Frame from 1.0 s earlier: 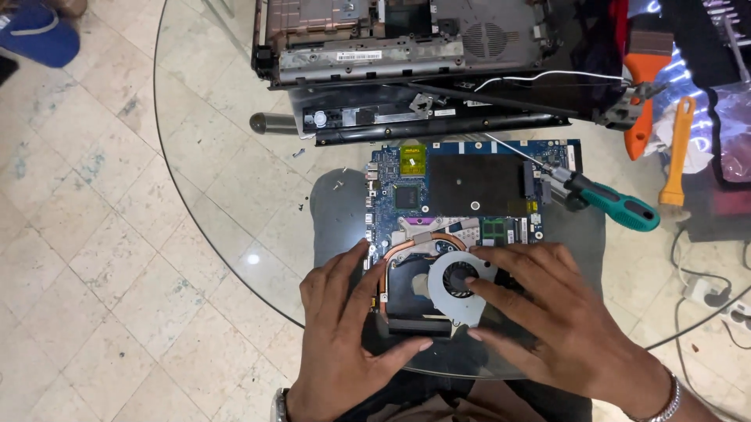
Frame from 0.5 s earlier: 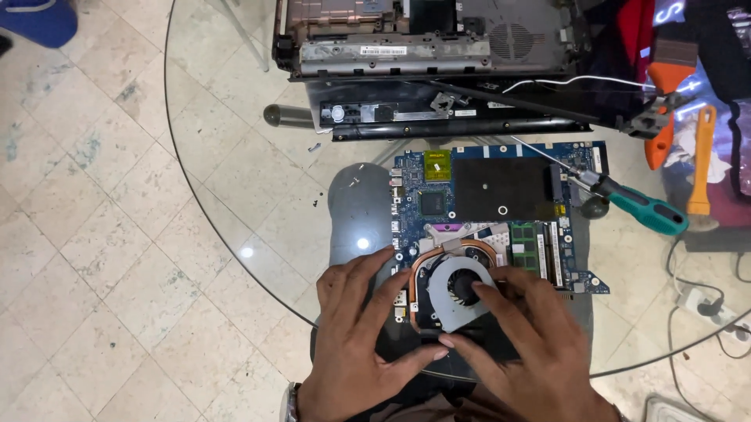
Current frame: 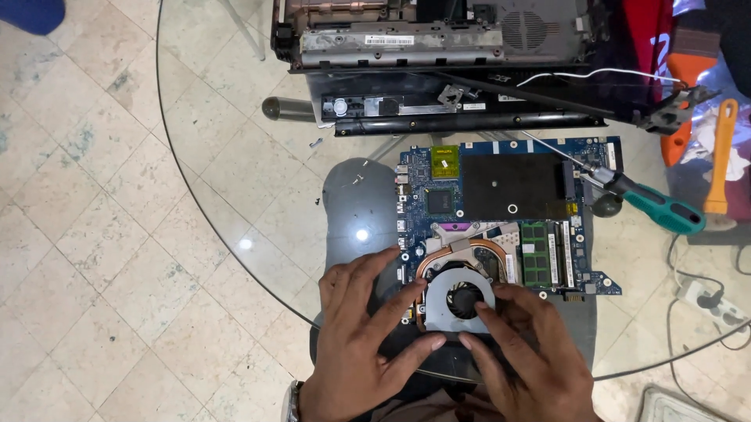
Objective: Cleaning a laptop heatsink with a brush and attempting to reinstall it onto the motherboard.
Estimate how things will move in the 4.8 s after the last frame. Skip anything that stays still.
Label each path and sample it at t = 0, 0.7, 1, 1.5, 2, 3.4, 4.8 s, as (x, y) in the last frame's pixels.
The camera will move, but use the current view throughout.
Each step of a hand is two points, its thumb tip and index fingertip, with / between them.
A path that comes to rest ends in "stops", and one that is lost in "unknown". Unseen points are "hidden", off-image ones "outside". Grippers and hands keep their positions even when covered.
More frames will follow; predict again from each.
green-handled screwdriver: (634, 195) (634, 195) (634, 195) (634, 195) (634, 195) (642, 187) (587, 247)
left hand: (444, 332)/(427, 283) (446, 332)/(435, 282) (448, 330)/(442, 285) (458, 348)/(449, 303) (461, 349)/(446, 306) (508, 202)/(515, 156) (355, 226)/(352, 208)
right hand: (468, 342)/(479, 308) (486, 333)/(483, 307) (496, 327)/(492, 306) (496, 332)/(492, 319) (492, 361)/(484, 323) (655, 226)/(695, 188) (625, 265)/(641, 232)

